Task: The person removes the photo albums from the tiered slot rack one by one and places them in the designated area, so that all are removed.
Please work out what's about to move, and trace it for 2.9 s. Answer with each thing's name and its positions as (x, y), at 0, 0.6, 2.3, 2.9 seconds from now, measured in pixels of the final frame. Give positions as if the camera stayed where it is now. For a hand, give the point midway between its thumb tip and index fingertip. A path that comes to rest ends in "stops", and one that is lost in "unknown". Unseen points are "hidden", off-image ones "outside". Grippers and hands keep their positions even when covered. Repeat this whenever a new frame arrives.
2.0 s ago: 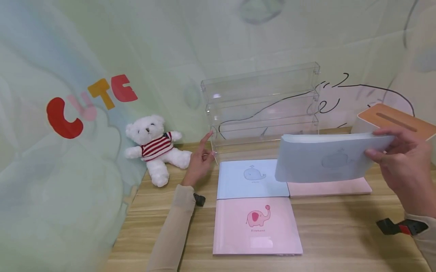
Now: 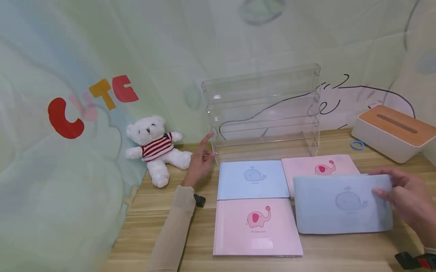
light blue whale photo album: (343, 204) (346, 215) (346, 223) (346, 223)
left hand: (206, 144) (206, 144) (206, 145) (205, 161)

